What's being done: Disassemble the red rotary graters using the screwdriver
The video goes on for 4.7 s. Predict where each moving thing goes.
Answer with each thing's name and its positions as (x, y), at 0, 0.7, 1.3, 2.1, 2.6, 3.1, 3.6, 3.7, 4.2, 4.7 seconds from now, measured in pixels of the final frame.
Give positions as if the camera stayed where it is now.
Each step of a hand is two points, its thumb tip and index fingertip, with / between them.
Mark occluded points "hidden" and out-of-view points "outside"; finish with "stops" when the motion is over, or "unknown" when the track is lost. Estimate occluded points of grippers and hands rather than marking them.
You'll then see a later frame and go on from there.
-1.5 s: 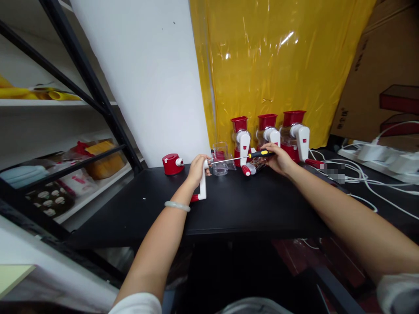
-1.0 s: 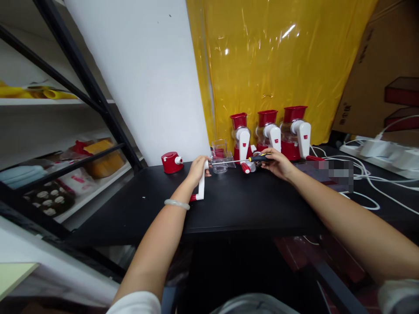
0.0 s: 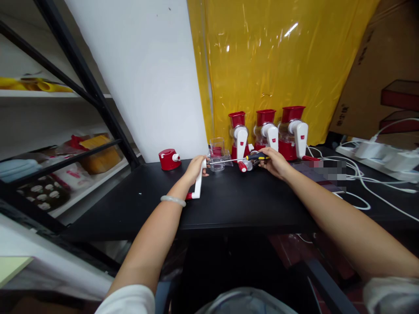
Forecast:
left hand: (206, 156)/(209, 160) (206, 157)/(210, 159) (206, 157)/(210, 160) (208, 157)/(211, 159) (210, 157)/(212, 161) (203, 156)/(206, 161) (213, 163)/(214, 171) (214, 164)/(215, 172) (214, 161)/(216, 170) (208, 150)/(212, 158)
right hand: (260, 151)/(261, 152) (260, 153)/(261, 153) (258, 152)/(261, 153) (257, 153)/(260, 153) (255, 154)/(259, 154) (260, 149)/(265, 151) (264, 149)/(267, 150) stops

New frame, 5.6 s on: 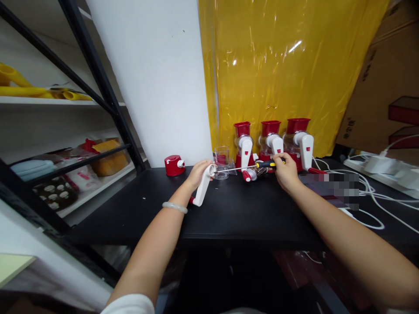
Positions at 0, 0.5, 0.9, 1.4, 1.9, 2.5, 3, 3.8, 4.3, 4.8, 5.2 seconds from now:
black and yellow screwdriver: (259, 165) (261, 168) (255, 170) (248, 177) (245, 191) (263, 187) stops
white crank handle with red grip: (203, 187) (202, 188) (201, 194) (200, 196) (201, 198) (203, 178) (209, 177) (216, 176) stops
left hand: (212, 162)/(215, 166) (211, 162)/(210, 167) (217, 167)/(214, 175) (217, 170)/(214, 179) (218, 172)/(213, 181) (191, 163)/(207, 163) (200, 181)/(216, 170) (216, 174)/(220, 171) (212, 174)/(220, 169) (211, 175)/(220, 169) (221, 180)/(223, 167)
right hand: (272, 157)/(274, 158) (270, 159)/(272, 160) (262, 163)/(263, 164) (247, 180)/(250, 175) (252, 196)/(249, 187) (247, 179)/(253, 180) (216, 178)/(217, 188) (221, 175)/(224, 185) (222, 175)/(225, 184) (222, 175)/(225, 185) (222, 172)/(222, 182)

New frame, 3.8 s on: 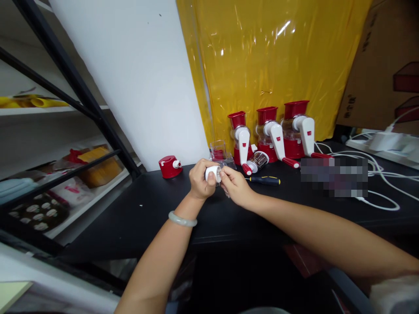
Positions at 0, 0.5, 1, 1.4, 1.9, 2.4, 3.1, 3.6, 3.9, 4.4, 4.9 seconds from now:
white crank handle with red grip: (213, 174) (213, 174) (213, 175) (215, 173) (218, 168) (216, 167) (213, 181) (213, 184) (213, 185) (212, 180) (214, 181)
left hand: (213, 172)/(217, 168) (208, 173)/(217, 166) (207, 174)/(217, 166) (219, 179)/(220, 164) (226, 175)/(219, 167) (223, 173)/(217, 163) (212, 155)/(220, 168) (217, 156)/(223, 173) (218, 157)/(223, 174) (215, 160)/(217, 169) (223, 167)/(220, 170)
right hand: (218, 172)/(223, 183) (219, 172)/(224, 182) (220, 173)/(224, 183) (220, 169)/(221, 180) (219, 168)/(223, 174) (221, 163)/(225, 172) (225, 168)/(227, 170) (221, 174)/(223, 170) (221, 175)/(224, 168) (223, 162)/(226, 173) (221, 168)/(222, 176)

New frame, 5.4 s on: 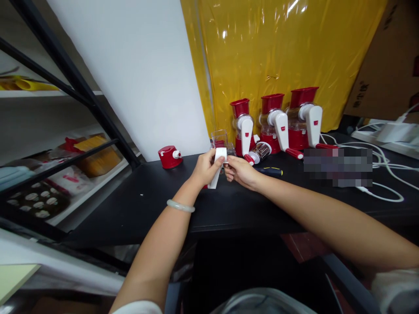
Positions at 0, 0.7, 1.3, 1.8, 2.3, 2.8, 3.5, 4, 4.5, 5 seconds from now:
white crank handle with red grip: (216, 171) (214, 168) (202, 164) (204, 169) (201, 171) (189, 175) (184, 177) (184, 179) (185, 171) (185, 171)
white crank cover plate: hidden hidden (232, 153) (223, 160) (217, 158) (198, 166) (193, 167) (192, 167) (197, 164) (205, 177)
left hand: (225, 156)/(222, 159) (222, 153)/(220, 157) (203, 144)/(206, 151) (206, 145)/(215, 160) (208, 147)/(208, 161) (197, 154)/(195, 168) (194, 156)/(187, 171) (194, 156)/(185, 170) (205, 145)/(202, 162) (216, 149)/(217, 167)
right hand: (222, 157)/(228, 165) (222, 154)/(227, 163) (242, 140)/(246, 147) (226, 152)/(231, 160) (226, 157)/(227, 153) (226, 160)/(226, 155) (226, 162)/(225, 157) (226, 163)/(224, 159) (226, 163)/(222, 159) (215, 170)/(212, 167)

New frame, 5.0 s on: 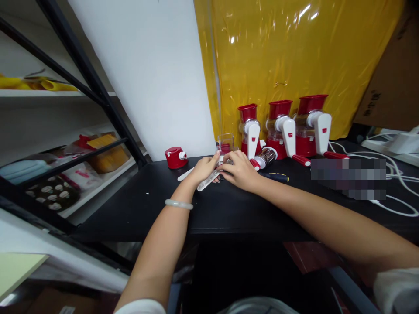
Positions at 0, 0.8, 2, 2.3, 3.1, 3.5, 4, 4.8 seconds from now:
left hand: (223, 151)/(222, 169) (230, 161)/(229, 174) (228, 176)/(228, 175) stops
right hand: (221, 172)/(218, 169) (227, 171)/(227, 171) (228, 172)/(228, 173) stops

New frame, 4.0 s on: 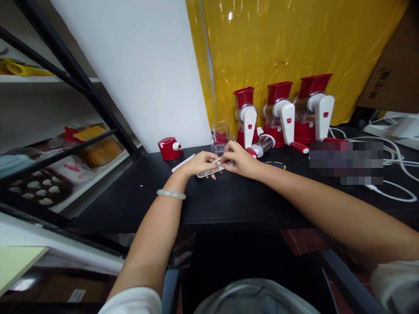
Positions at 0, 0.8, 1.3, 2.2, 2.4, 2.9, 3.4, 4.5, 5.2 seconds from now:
white crank cover plate: (211, 168) (211, 169) (211, 168) (217, 152) (218, 153) (218, 154) (217, 154) (216, 155) (218, 159)
left hand: (223, 167)/(222, 167) (224, 167)/(222, 168) (223, 167)/(222, 168) (216, 156)/(215, 158) (216, 155)/(214, 159) (219, 158)/(213, 161) (217, 159)/(213, 161) (217, 161)/(214, 162) (223, 165)/(218, 167)
right hand: (222, 165)/(223, 165) (223, 165)/(222, 166) (223, 165)/(222, 166) (224, 164)/(223, 164) (225, 171)/(224, 170) (227, 173)/(225, 173) (227, 173)/(226, 173) (222, 162)/(221, 161) (223, 163)/(220, 158)

